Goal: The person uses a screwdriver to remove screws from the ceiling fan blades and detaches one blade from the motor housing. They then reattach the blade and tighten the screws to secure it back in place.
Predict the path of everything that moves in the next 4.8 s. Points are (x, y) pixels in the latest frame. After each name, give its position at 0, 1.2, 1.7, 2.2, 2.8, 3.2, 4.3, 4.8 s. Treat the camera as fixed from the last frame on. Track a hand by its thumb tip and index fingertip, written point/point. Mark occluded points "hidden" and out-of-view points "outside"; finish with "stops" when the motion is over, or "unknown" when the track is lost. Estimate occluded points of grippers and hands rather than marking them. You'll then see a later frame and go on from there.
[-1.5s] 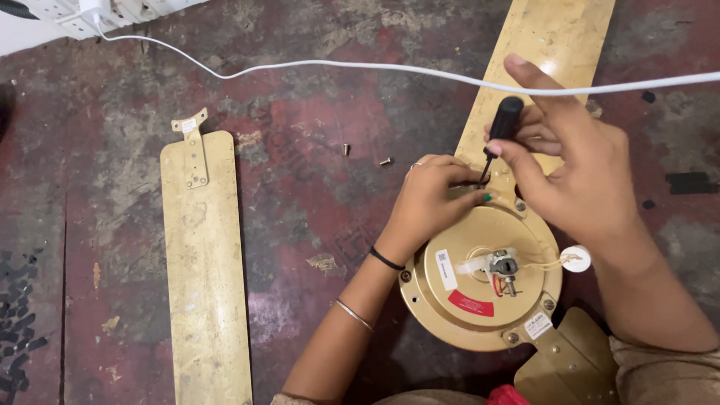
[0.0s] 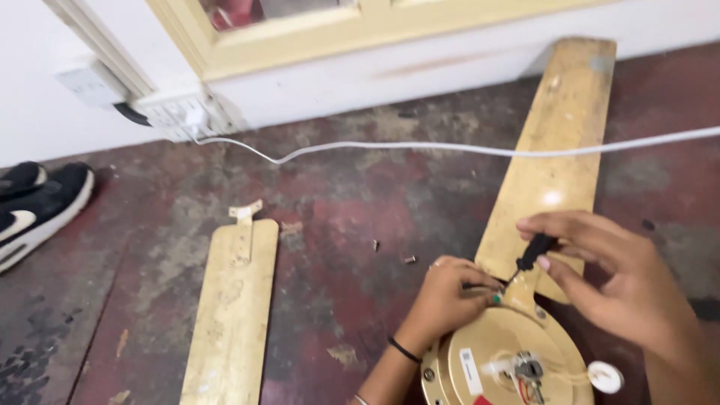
right hand: (547, 264)/(531, 228) (550, 264)/(540, 237) (544, 261)/(534, 236) (548, 259)/(541, 235) (548, 256)/(540, 224) (546, 263)/(541, 230) (551, 258)/(533, 219) (552, 257)/(541, 214)

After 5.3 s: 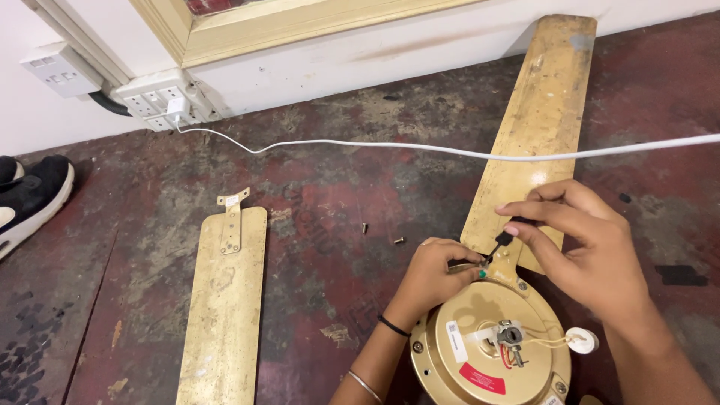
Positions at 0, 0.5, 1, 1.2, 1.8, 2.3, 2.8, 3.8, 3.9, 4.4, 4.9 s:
black-handled screwdriver: (507, 235) (501, 239) (500, 236) (501, 232) (505, 232) (504, 228) (500, 240) (577, 225) (582, 226) (592, 235) (609, 237)
small metal screw: (485, 263) (483, 263) (485, 264) (482, 263) (482, 263) (485, 262) (483, 256) (329, 259) (345, 229) stops
left hand: (482, 274)/(480, 260) (482, 274)/(480, 260) (484, 275)/(483, 256) (481, 274)/(482, 256) (481, 274)/(478, 258) (482, 272)/(477, 261) (483, 262)/(474, 252) (323, 258)/(315, 252) (323, 251)/(311, 239) (474, 308)/(463, 276) (531, 355)/(511, 317)
right hand: (513, 229)/(506, 203) (507, 238)/(502, 209) (505, 231)/(502, 201) (518, 226)/(503, 199) (520, 231)/(504, 196) (518, 224)/(505, 181) (519, 241)/(500, 217) (613, 226)/(618, 192) (620, 226)/(629, 189) (610, 231)/(635, 198) (617, 238)/(627, 205)

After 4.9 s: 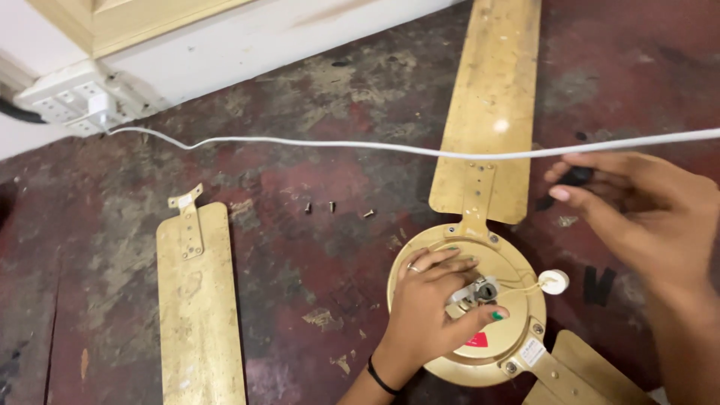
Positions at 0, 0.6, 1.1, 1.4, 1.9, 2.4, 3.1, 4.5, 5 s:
black-handled screwdriver: (560, 189) (532, 215) (528, 213) (537, 187) (526, 222) (521, 210) (520, 217) (521, 207) (520, 207)
left hand: (497, 315)/(476, 280) (499, 333)/(475, 292) (494, 331)/(472, 292) (487, 336)/(472, 295) (489, 335)/(470, 292) stops
right hand: (568, 189)/(575, 153) (544, 213)/(554, 182) (534, 207)/(541, 174) (551, 192)/(546, 163) (534, 229)/(535, 203) (529, 217)/(523, 193) (527, 230)/(523, 203) (529, 193)/(532, 178) (525, 199)/(532, 182)

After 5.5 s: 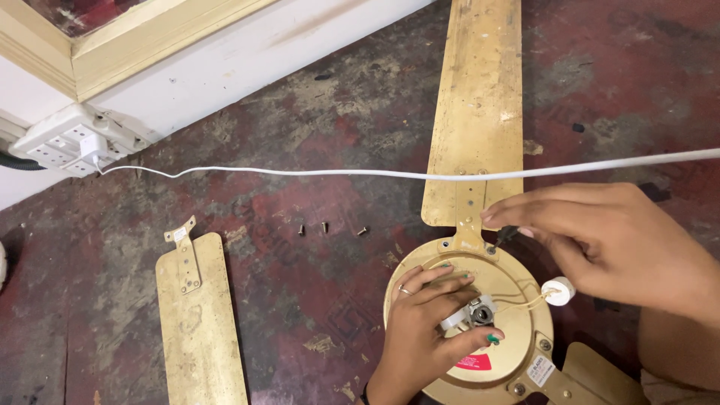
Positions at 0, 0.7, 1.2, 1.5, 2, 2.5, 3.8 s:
black-handled screwdriver: (507, 233) (504, 241) (510, 219) (508, 226) hidden hidden (512, 228)
right hand: (539, 233)/(506, 222) (518, 249)/(491, 235) (508, 219)/(491, 221) (535, 227)/(530, 236) (506, 270)/(525, 253) (485, 235)/(477, 251) (520, 237)/(530, 251)

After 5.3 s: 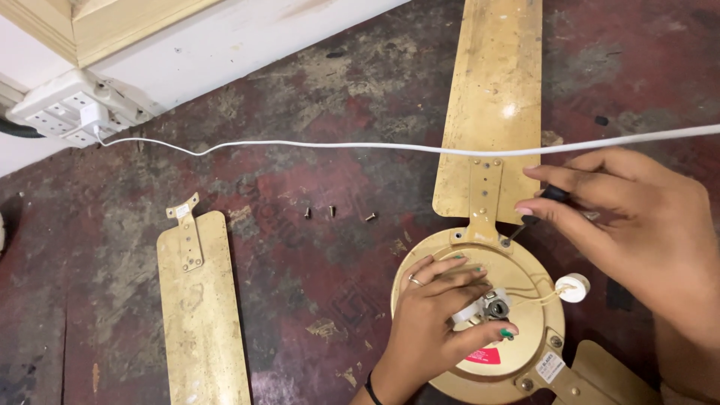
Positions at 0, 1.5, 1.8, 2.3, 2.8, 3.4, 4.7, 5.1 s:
black-handled screwdriver: (539, 209) (525, 213) (512, 205) (514, 227) (541, 202) (542, 244) (538, 220) (525, 213)
right hand: (531, 207)/(538, 164) (531, 223)/(516, 188) (512, 214)/(497, 182) (514, 236)/(501, 214) (543, 196)/(547, 161) (563, 248)/(524, 243) (581, 235)/(555, 218) (529, 222)/(506, 205)

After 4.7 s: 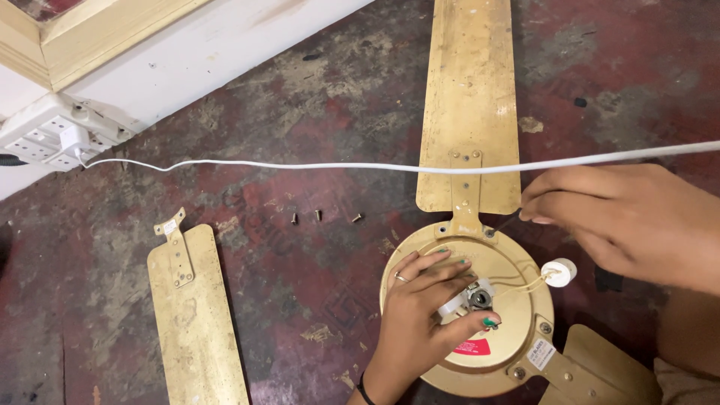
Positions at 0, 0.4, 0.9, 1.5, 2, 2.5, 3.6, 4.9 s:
black-handled screwdriver: (520, 211) (506, 205) (516, 206) (529, 206) (542, 218) (529, 213) (517, 212) (523, 200)
right hand: (563, 223)/(536, 208) (510, 214)/(486, 199) (512, 255)/(505, 268) (543, 185)/(534, 222) (564, 192)/(553, 177) (543, 181)/(526, 190) (553, 167)/(534, 161) (555, 133)/(540, 129)

